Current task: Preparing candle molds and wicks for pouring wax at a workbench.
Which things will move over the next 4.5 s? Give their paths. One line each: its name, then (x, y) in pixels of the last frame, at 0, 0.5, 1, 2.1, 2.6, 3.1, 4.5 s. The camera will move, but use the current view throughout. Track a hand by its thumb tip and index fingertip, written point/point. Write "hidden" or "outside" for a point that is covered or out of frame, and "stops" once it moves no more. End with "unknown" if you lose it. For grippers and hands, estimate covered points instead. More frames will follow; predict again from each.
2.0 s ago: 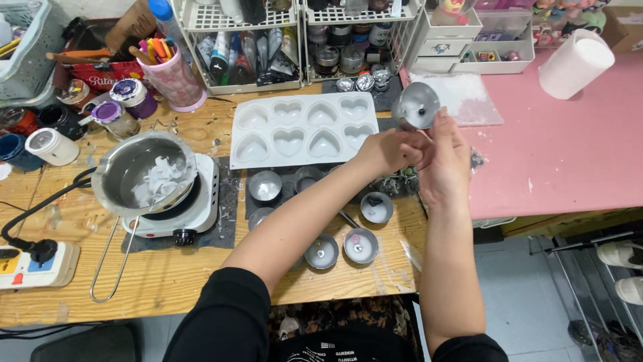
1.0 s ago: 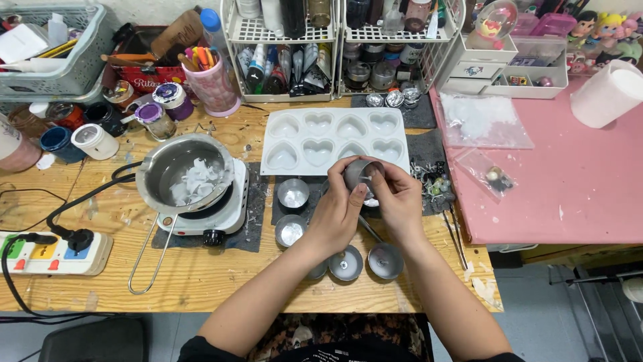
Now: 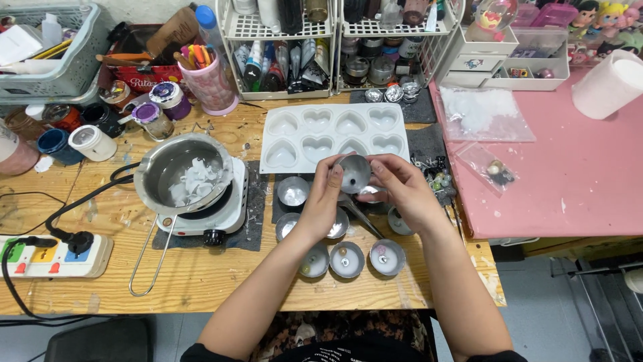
round metal candle tin: (352, 174) (444, 152) (450, 148) (316, 159) (317, 160) (324, 164) (323, 165)
metal spoon: (360, 215) (360, 215) (360, 215) (345, 204) (353, 168) (341, 196) (353, 202)
left hand: (337, 170)/(341, 156) (344, 173)/(353, 155) (353, 177)/(364, 168) (340, 172)/(307, 142) (317, 162)/(311, 143) (304, 165)/(316, 141) (307, 159)/(320, 146)
right hand: (376, 168)/(366, 161) (455, 161)/(461, 143) (455, 166)/(464, 144) (352, 216)/(362, 208) (367, 181)/(374, 179) (354, 185)/(367, 182) (429, 174)/(433, 168)

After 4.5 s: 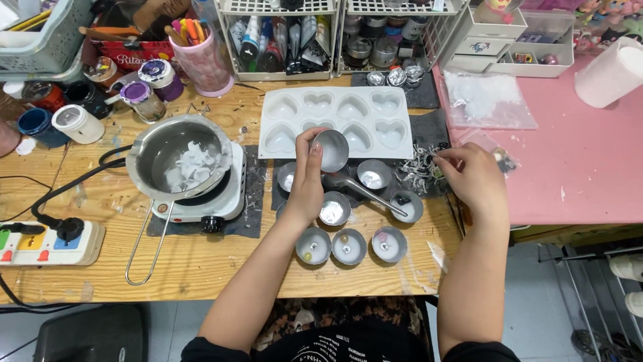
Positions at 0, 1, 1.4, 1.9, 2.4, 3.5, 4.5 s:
round metal candle tin: (330, 151) (322, 153) (324, 152) (311, 147) (316, 144) (312, 154) (309, 155)
metal spoon: (360, 190) (349, 186) (348, 180) (379, 146) (331, 145) (311, 148) (307, 159)
left hand: (314, 145)/(326, 131) (293, 140)/(324, 131) (296, 140)/(324, 129) (282, 137)/(310, 123) (285, 140)/(307, 127) (287, 140)/(313, 138) (283, 141)/(305, 142)
right hand: (437, 162)/(440, 156) (355, 196)/(365, 184) (363, 182)/(367, 177) (387, 155)/(395, 150) (352, 147)/(350, 138) (333, 158)/(328, 144) (329, 161)/(328, 157)

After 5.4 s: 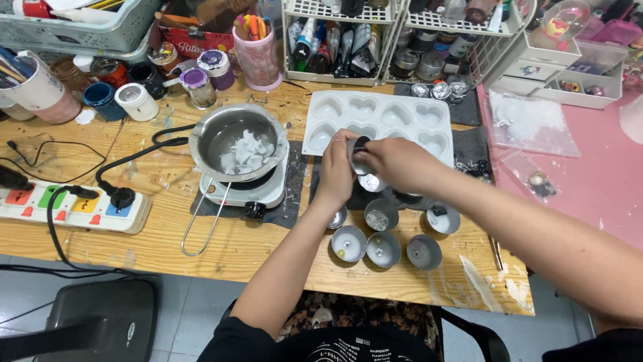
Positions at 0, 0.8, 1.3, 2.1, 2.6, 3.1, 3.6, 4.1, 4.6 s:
round metal candle tin: (360, 156) (345, 154) (336, 150) (351, 161) (352, 163) (359, 164) (360, 161) (353, 166) (347, 159)
metal spoon: (363, 150) (255, 119) (348, 150) (359, 159) (427, 221) (365, 160) (421, 182) (246, 121) (357, 154)
left hand: (336, 137)/(359, 149) (324, 136)/(341, 151) (306, 135)/(338, 132) (329, 142)/(356, 149) (329, 147)/(359, 150) (343, 141)/(367, 158) (340, 142)/(359, 162) (335, 139)/(362, 153) (327, 138)/(356, 147)
right hand: (361, 157)/(367, 158) (251, 122)/(274, 111) (376, 157)/(367, 146) (373, 178)/(369, 170) (360, 168)/(363, 175) (377, 184)/(373, 176) (352, 157)/(365, 173) (242, 133)/(257, 110) (365, 158)/(379, 154)

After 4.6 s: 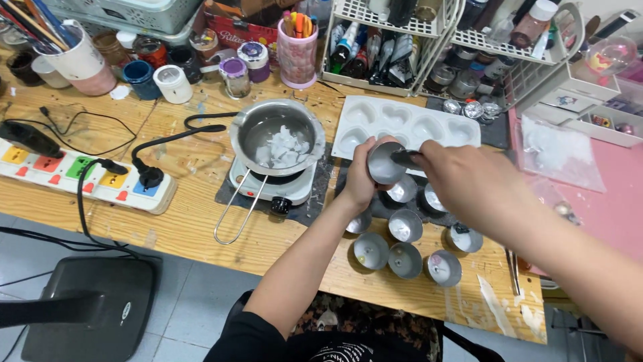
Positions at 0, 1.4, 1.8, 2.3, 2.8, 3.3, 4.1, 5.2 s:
round metal candle tin: (387, 163) (401, 180) (395, 168) (380, 164) (378, 157) (389, 162) (384, 165) (388, 161)
metal spoon: (408, 159) (470, 241) (449, 209) (322, 118) (356, 115) (401, 155) (392, 162) (458, 197)
left hand: (369, 139)/(398, 153) (393, 154)/(410, 178) (380, 148)/(405, 159) (355, 137)/(381, 154) (356, 136)/(389, 151) (366, 148)/(392, 147) (364, 146)/(388, 153) (371, 143)/(385, 173)
right hand: (417, 164)/(431, 162) (406, 189)/(411, 194) (399, 171)/(401, 189) (309, 123)/(332, 129) (360, 119)/(367, 116) (418, 171)/(426, 170) (409, 180)/(409, 180) (395, 163)/(407, 186)

